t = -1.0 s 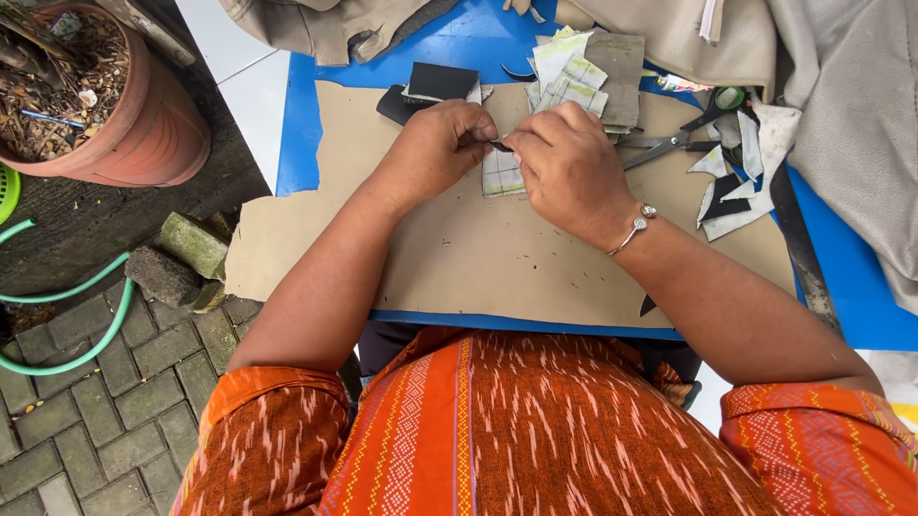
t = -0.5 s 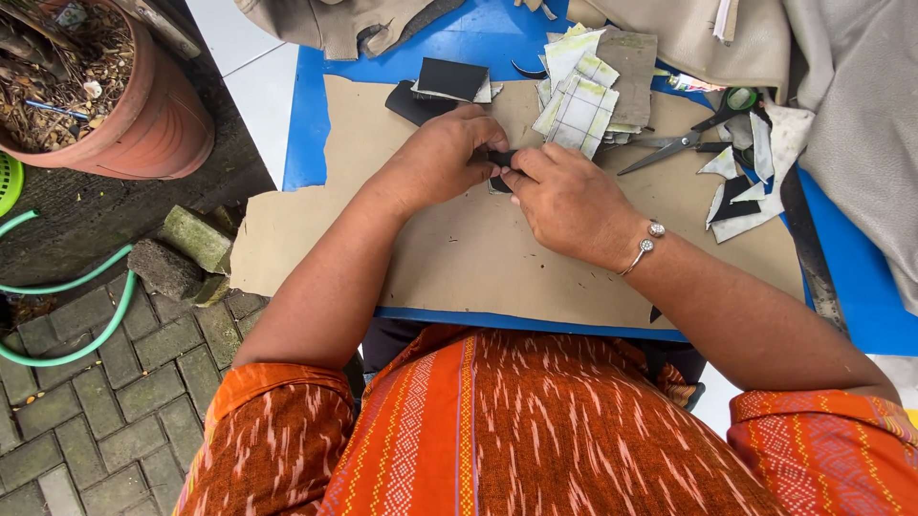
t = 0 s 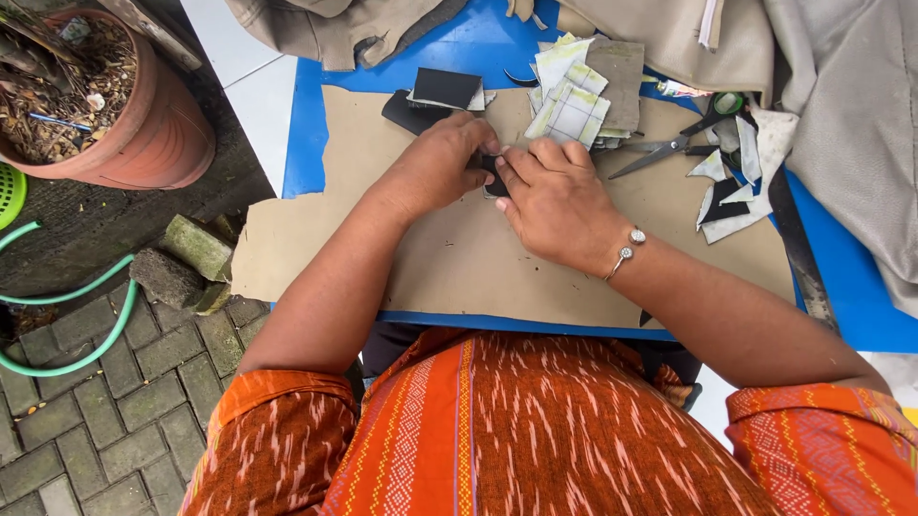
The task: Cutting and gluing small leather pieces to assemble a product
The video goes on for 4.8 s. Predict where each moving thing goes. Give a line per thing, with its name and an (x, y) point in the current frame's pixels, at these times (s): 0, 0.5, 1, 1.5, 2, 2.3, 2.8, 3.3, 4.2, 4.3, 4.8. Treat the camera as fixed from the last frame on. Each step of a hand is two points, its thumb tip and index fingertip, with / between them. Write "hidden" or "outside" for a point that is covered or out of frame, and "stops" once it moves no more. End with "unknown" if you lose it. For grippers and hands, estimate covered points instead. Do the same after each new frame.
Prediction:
black leather piece with white backing: (493, 175) (504, 175) (501, 166) (481, 144) (456, 117) stops
black leather piece with grid-patterned backing: (569, 116) (569, 116) (566, 124) (548, 153) (503, 184) (499, 200) (509, 193) (514, 191) (485, 119) stops
black leather piece with yellow-white backing: (585, 79) (585, 79) (585, 79) (585, 79) (585, 79) (585, 79) (585, 79) (585, 79) (564, 116) (536, 154) (529, 193)
left hand: (490, 181)/(490, 151) (491, 181)/(498, 155) (489, 161)/(492, 156) (538, 153)/(534, 108) (475, 166)/(499, 150) (484, 204)/(501, 179) (492, 220)/(500, 188) (492, 199)/(500, 185) (512, 228)/(512, 187) (526, 255)/(530, 222) (555, 293)/(541, 216)
right hand: (500, 204)/(499, 164) (501, 227)/(505, 200) (575, 131)/(592, 83) (561, 138)/(565, 130) (507, 186)/(516, 187) (507, 224)/(513, 207) (517, 238)/(514, 186) (503, 273)/(513, 216) (562, 147)/(557, 135) (542, 182)/(535, 180) (540, 190)/(540, 159)

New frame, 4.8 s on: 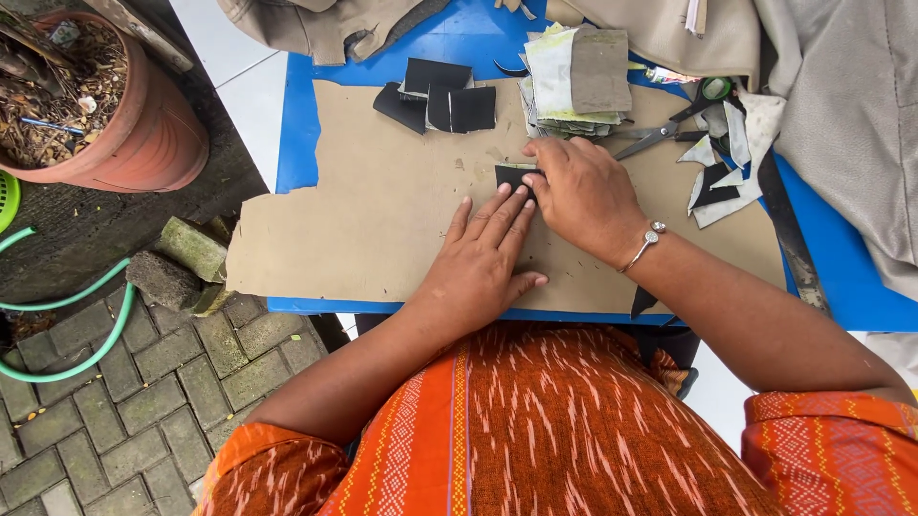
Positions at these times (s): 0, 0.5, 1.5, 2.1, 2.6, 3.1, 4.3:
black leather piece with yellow-white backing: (516, 179) (511, 177) (515, 177) (469, 75) (441, 76) (441, 76) hidden
taupe leather rectangle: (600, 70) (600, 70) (600, 70) (611, 67) (533, 189) (529, 182) (547, 195)
left hand: (546, 281)/(532, 204) (547, 263)/(527, 199) (511, 219)/(516, 199) (460, 100)/(470, 68) (528, 263)/(533, 235) (548, 269)/(528, 203) (545, 232)/(535, 179)
right hand: (530, 180)/(529, 148) (537, 199)/(521, 175) (548, 222)/(533, 204) (606, 110)/(593, 87) (536, 196)/(522, 166) (537, 186)/(535, 154) (554, 225)/(544, 183)

